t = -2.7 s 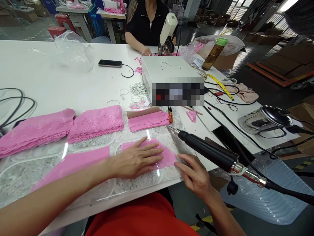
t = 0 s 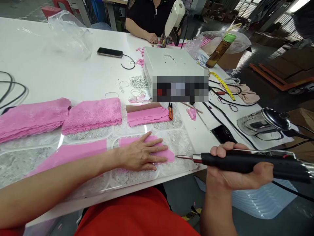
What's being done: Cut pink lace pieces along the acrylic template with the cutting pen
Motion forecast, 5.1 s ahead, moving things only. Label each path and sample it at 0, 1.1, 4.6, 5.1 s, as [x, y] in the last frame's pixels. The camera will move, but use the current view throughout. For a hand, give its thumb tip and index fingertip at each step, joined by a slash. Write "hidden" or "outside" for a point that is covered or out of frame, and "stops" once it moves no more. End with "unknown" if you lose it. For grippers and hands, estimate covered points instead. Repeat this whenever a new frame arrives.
black and silver cutting pen: [255, 163] [255, 171] [172, 177] [138, 187]
left hand: [156, 169]/[168, 162] [156, 170]/[168, 162] [108, 174]/[123, 174] [108, 174]/[123, 172]
right hand: [263, 162]/[231, 147] [253, 172]/[231, 157] [199, 178]/[179, 159] [168, 184]/[150, 163]

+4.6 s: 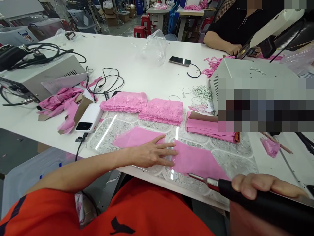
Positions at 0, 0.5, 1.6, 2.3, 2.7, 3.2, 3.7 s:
black and silver cutting pen: [272, 205] [252, 193] [238, 188] [211, 177] [211, 177] [212, 176] [211, 173]
left hand: [162, 160]/[172, 167] [162, 160]/[172, 165] [157, 153]/[169, 156] [140, 160]/[151, 158] [139, 160]/[149, 158] stops
right hand: outside/[269, 191] [276, 211]/[240, 175] [258, 199]/[231, 172] [219, 186]/[201, 161] [220, 186]/[201, 162] [221, 186]/[200, 161] [219, 181]/[201, 158]

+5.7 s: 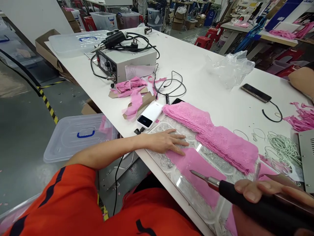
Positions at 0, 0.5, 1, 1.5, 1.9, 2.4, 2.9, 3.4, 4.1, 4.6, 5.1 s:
black and silver cutting pen: hidden [243, 184] [233, 177] [232, 173] [240, 173] [235, 171] outside [303, 179] outside [304, 183] [280, 175]
left hand: [168, 147]/[183, 156] [169, 149]/[184, 158] [169, 150]/[184, 157] [170, 150]/[184, 157] [169, 144]/[186, 153] [169, 144]/[181, 153] [175, 147]/[186, 151] [177, 153]/[186, 156] [177, 154]/[186, 157] [164, 158]/[174, 158] [163, 158]/[173, 158]

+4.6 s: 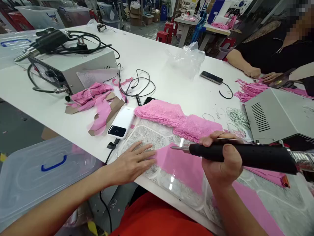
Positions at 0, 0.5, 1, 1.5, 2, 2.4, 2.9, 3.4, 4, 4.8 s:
black and silver cutting pen: [253, 156] [237, 154] [233, 153] [225, 157] [236, 156] [273, 171] outside [280, 169] [273, 167] [304, 177]
left hand: [147, 166]/[157, 162] [146, 167]/[156, 163] [147, 167]/[156, 163] [146, 169]/[154, 163] [143, 167]/[154, 162] [145, 169]/[155, 165] [156, 169]/[165, 162] stops
right hand: [224, 144]/[221, 141] [212, 144]/[211, 140] [209, 144]/[209, 142] [201, 149]/[200, 144] [209, 147]/[208, 142] [242, 156]/[238, 150] [267, 163]/[262, 157] [243, 153]/[241, 147] [238, 152]/[237, 147] [261, 159]/[256, 155]

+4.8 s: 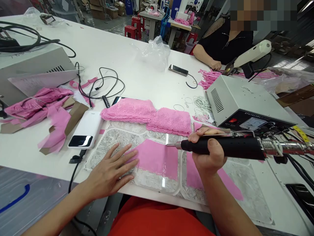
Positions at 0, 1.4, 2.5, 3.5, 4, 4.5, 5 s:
black and silver cutting pen: [235, 147] [274, 162] [267, 165] [273, 177] [306, 177] [289, 166] [282, 162]
left hand: [131, 172]/[139, 161] [135, 177]/[144, 165] [165, 203]/[171, 184] [166, 205]/[172, 186] [171, 202]/[178, 187] [192, 194]/[195, 179] [192, 194]/[195, 179]
right hand: [209, 139]/[206, 137] [237, 151]/[231, 147] [233, 156]/[228, 152] [240, 170]/[231, 162] [261, 163]/[252, 157] [254, 154]/[248, 149] [249, 151]/[245, 148]

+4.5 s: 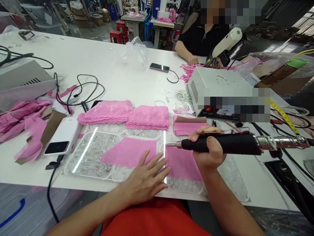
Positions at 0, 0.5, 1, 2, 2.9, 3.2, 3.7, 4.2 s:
black and silver cutting pen: [233, 144] [227, 141] [306, 164] [297, 162] [273, 159] [268, 157] [248, 152] [247, 158]
left hand: [167, 184]/[170, 170] [167, 184]/[170, 170] [172, 171]/[174, 157] [168, 165]/[174, 155] [170, 169]/[173, 156] [170, 170]/[172, 156] [169, 169]/[172, 156] [161, 186]/[168, 177]
right hand: [208, 138]/[205, 134] [203, 135]/[201, 134] [265, 152]/[259, 147] [259, 152]/[254, 149] [242, 150]/[238, 147] [237, 149]/[232, 144] [221, 146]/[218, 141] [221, 152]/[215, 146]

